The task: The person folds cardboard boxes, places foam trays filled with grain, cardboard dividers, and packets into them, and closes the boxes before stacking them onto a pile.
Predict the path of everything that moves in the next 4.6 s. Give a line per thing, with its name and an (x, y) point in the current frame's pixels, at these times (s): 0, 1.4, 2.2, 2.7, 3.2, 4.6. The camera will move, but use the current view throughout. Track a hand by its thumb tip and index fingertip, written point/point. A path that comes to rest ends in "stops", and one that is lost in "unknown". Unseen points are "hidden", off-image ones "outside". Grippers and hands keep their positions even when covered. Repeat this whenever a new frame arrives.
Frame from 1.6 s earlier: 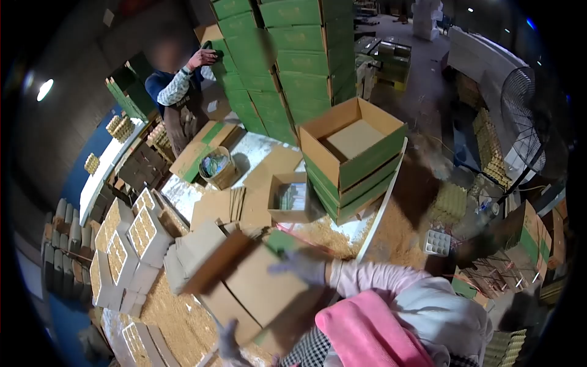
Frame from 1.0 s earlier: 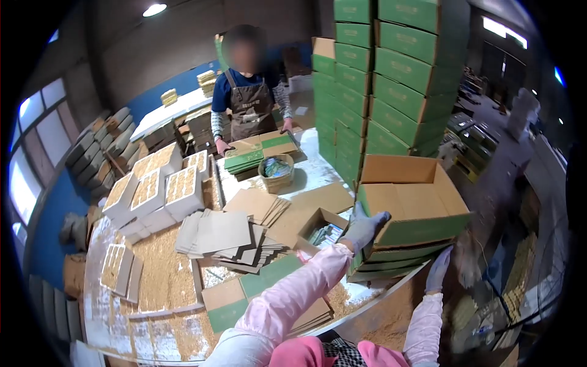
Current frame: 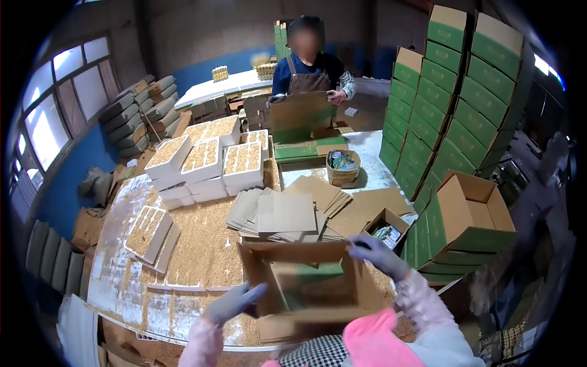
green and brown cardboard box: (310, 284) (290, 289) (305, 292) (303, 286) (311, 309) (291, 284)
white foam tray of grain: (216, 261) (216, 261) (213, 261) (209, 248) (315, 270) (297, 284)
grey cardboard divider sheet: (285, 213) (285, 213) (285, 213) (285, 213) (285, 213) (237, 189)
left hand: (266, 286)/(262, 292) (226, 293)/(232, 287) (214, 272)/(199, 286) (172, 267)/(177, 261) (271, 277)/(276, 276) (223, 229)/(220, 218)
right hand: (349, 258)/(351, 238) (264, 306)/(269, 299) (345, 271)/(347, 266) (334, 265)/(329, 255) (337, 263)/(336, 262) (381, 238)/(383, 237)

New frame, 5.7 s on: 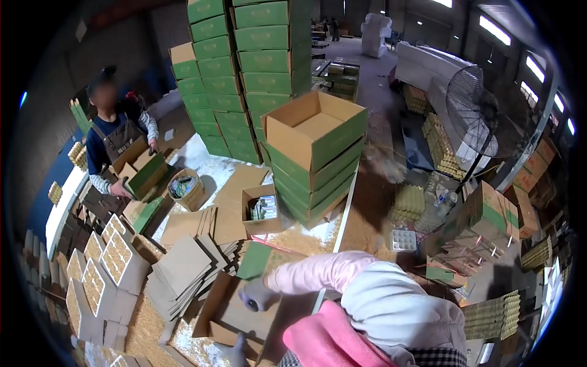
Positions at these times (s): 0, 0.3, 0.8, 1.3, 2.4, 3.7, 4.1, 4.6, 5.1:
green and brown cardboard box: (237, 317) (245, 320) (218, 137) (315, 114) (314, 107) stops
green and brown cardboard box: (266, 261) (266, 261) (266, 261) (266, 261) (220, 337) (207, 353) (229, 345) (226, 351) (247, 353)
white foam tray of grain: outside outside outside outside outside outside outside outside (167, 357)
grey cardboard divider sheet: (246, 317) (247, 267) (259, 146) (323, 102) (323, 102) hidden hidden hidden hidden
left hand: (232, 340)/(222, 333) (229, 340)/(223, 332) (196, 194)/(195, 184) (285, 151)/(291, 135) (192, 364)/(170, 354) outside outside outside outside
right hand: (264, 310)/(253, 308) (250, 307)/(246, 282) (369, 107)/(389, 97) (363, 142)/(376, 128) (197, 288)/(198, 274) outside (227, 310)/(225, 300) (222, 317)/(224, 314) (221, 313)/(221, 311)

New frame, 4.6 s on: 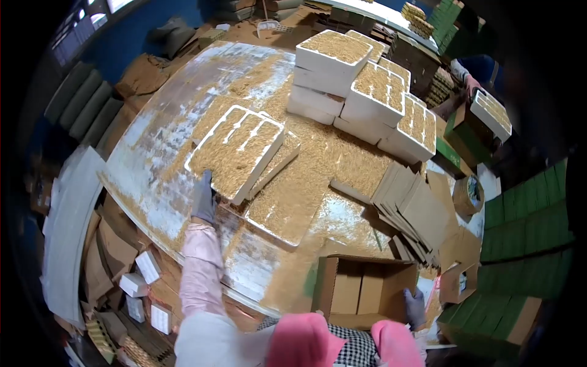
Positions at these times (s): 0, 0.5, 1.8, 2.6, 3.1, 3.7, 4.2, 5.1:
green and brown cardboard box: (365, 292) (367, 312) (357, 288) (357, 288) (357, 288) (372, 295) (359, 281) hidden
white foam tray of grain: (235, 151) (379, 252) (364, 284) (364, 284) hidden hidden hidden hidden
grey cardboard divider sheet: (424, 213) (424, 213) (424, 213) (397, 216) (402, 274) (377, 298) hidden hidden
left hand: (207, 169)/(211, 177) (329, 255)/(333, 247) (422, 228)/(439, 205) (353, 266)/(354, 253) (376, 306)/(389, 303) (339, 293)/(351, 277) (336, 281)/(332, 256) (536, 308)/(540, 284)
right hand: (407, 290)/(405, 287) (406, 284)/(401, 277) (409, 288)/(412, 279) (449, 289)/(451, 288) (402, 310)/(404, 306) (405, 305)/(411, 289) (388, 304)/(401, 285) unknown

